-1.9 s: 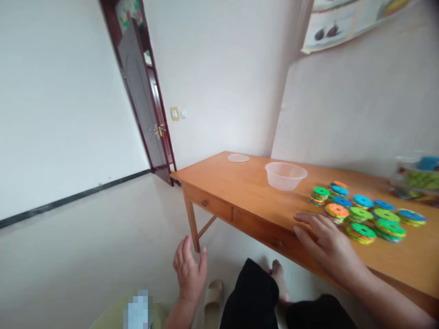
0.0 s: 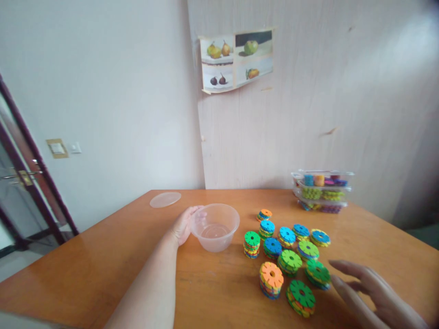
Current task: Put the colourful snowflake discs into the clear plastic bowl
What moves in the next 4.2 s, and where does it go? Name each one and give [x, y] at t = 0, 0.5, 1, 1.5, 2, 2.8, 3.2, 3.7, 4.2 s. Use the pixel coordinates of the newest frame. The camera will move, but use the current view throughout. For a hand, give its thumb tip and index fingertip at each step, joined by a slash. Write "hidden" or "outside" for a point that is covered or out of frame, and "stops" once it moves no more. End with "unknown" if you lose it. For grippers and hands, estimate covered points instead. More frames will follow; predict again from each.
clear plastic bowl: [215, 227] [217, 230] [216, 236] [213, 243] [213, 243] [215, 247] stops
green snowflake disc: [252, 239] [252, 239] [252, 239] [252, 239] [252, 234] [204, 249] stops
green snowflake disc: hidden hidden hidden hidden hidden [253, 238] [253, 238] [245, 216] [208, 240]
left hand: [197, 207]/[203, 208] [202, 210]/[208, 210] [204, 213]/[209, 213] [205, 214]/[208, 216] [205, 216]/[209, 216] [206, 216]/[209, 217] [203, 210]/[211, 210] [198, 204]/[207, 200] [198, 198]/[214, 204]
right hand: [338, 284]/[336, 268] [336, 273]/[332, 260] [272, 237]/[264, 226] [259, 249]/[247, 232] [258, 241]/[249, 230] [221, 231]/[218, 226] [256, 248]/[248, 231] [245, 229]/[241, 219] [208, 254]/[211, 240]

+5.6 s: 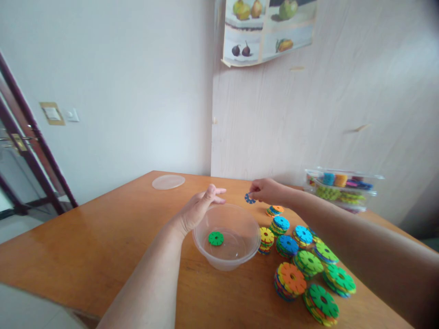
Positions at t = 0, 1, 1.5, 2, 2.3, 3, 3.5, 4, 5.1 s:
blue snowflake disc: [250, 198] [213, 239] [213, 239] [213, 239] [213, 239] hidden hidden hidden hidden
yellow snowflake disc: [266, 235] [266, 235] [266, 235] [266, 231] [245, 213] [215, 239] [215, 239] hidden hidden
red snowflake disc: hidden hidden hidden hidden [267, 237] [267, 237] [266, 223] [214, 239] [212, 239]
right hand: [247, 200]/[250, 200] [221, 242]/[224, 244] [258, 213]/[255, 211] [272, 241]/[266, 230] [251, 225]/[243, 214] [256, 214]/[253, 211] [270, 232]/[265, 227] [223, 240]/[220, 231] [272, 239]/[266, 227]

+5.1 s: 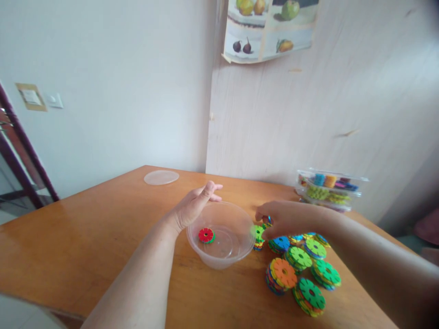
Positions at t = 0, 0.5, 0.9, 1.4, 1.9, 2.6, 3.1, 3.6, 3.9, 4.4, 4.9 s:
lime green snowflake disc: [257, 232] [248, 206] [206, 236] [206, 236] [206, 236] hidden hidden hidden hidden hidden hidden
green snowflake disc: hidden [259, 235] [259, 235] [259, 235] [236, 213] [204, 233] [209, 229] [209, 229] [209, 229] hidden hidden
yellow snowflake disc: hidden hidden hidden hidden [258, 234] [258, 234] [258, 234] [261, 223] [226, 221] [207, 231] [207, 231]
green snowflake disc: hidden hidden hidden hidden hidden hidden hidden [258, 236] [258, 236] [258, 236] [262, 226]
right hand: [265, 236]/[260, 224] [251, 219]/[247, 208] [213, 236]/[213, 221] [263, 242]/[257, 227] [241, 223]/[238, 214] [220, 247]/[207, 251] [260, 219]/[256, 217] [264, 233]/[258, 220] [228, 231]/[224, 219] [257, 214]/[253, 211] [266, 237]/[262, 226]

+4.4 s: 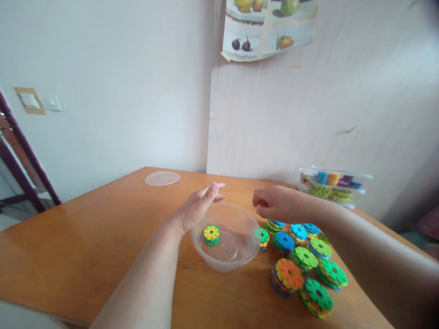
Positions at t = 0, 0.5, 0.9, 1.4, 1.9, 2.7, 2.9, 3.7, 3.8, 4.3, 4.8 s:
green snowflake disc: [261, 235] [266, 227] [260, 210] [264, 224] [213, 228] [211, 235] [211, 235] hidden hidden hidden hidden
orange snowflake disc: hidden hidden hidden [262, 239] [262, 239] [265, 223] [245, 209] [208, 231] [209, 231] [213, 230] [213, 230]
orange snowflake disc: [289, 273] [289, 273] [289, 273] [289, 273] [289, 273] [289, 273] [289, 273] [289, 273] [289, 273] [289, 273] [278, 241]
right hand: [260, 214]/[256, 211] [270, 237]/[266, 226] [265, 221]/[262, 212] [268, 232]/[262, 221] [220, 233]/[217, 217] [265, 230]/[263, 222] [247, 219]/[244, 209] [219, 243]/[210, 247] [223, 237]/[216, 240] [298, 289]/[277, 260] [282, 257]/[267, 242]

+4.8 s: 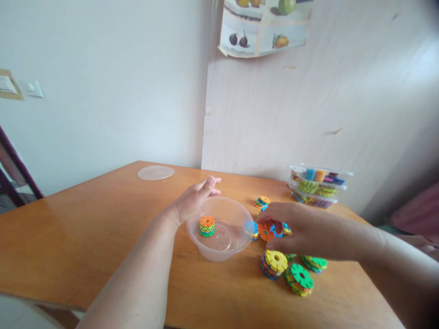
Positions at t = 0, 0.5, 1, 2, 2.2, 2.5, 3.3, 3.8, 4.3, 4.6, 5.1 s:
orange snowflake disc: [268, 230] [204, 222] [208, 222] hidden hidden hidden hidden hidden hidden hidden hidden
yellow snowflake disc: hidden hidden hidden hidden hidden hidden [275, 261] [275, 261] [223, 212] [209, 219] [209, 219]
right hand: [270, 244]/[258, 232] [213, 224]/[215, 211] [285, 274]/[269, 251] [223, 220]/[221, 208] [261, 240]/[257, 233] [288, 276]/[269, 255] [223, 218]/[221, 209] [285, 275]/[269, 257] [225, 222]/[220, 209] [234, 216]/[231, 209] [283, 272]/[269, 258]

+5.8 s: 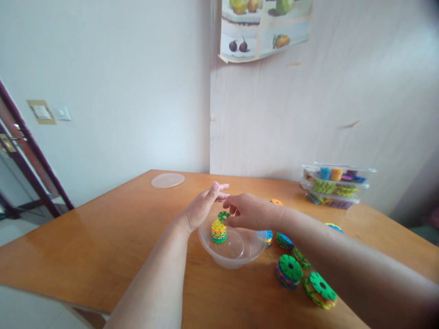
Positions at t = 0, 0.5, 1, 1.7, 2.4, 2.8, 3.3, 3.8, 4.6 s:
green snowflake disc: [224, 217] [218, 224] [218, 224] [218, 224] hidden hidden hidden hidden hidden
green snowflake disc: [290, 267] [290, 267] [290, 267] [240, 223] [219, 223] stops
green snowflake disc: hidden hidden hidden [290, 268] [290, 268] [290, 249] [236, 227] [233, 233] [233, 233]
blue snowflake disc: [265, 235] [265, 235] [265, 235] [265, 235] [265, 235] [265, 235] [265, 235] [265, 235] [245, 219]
right hand: [230, 223]/[227, 213] [230, 223]/[225, 227] [284, 251]/[278, 245] [246, 233]/[241, 224] [302, 284]/[284, 260] [296, 265]/[283, 249] [247, 231]/[239, 224] [275, 232]/[269, 224] [253, 226]/[248, 221]

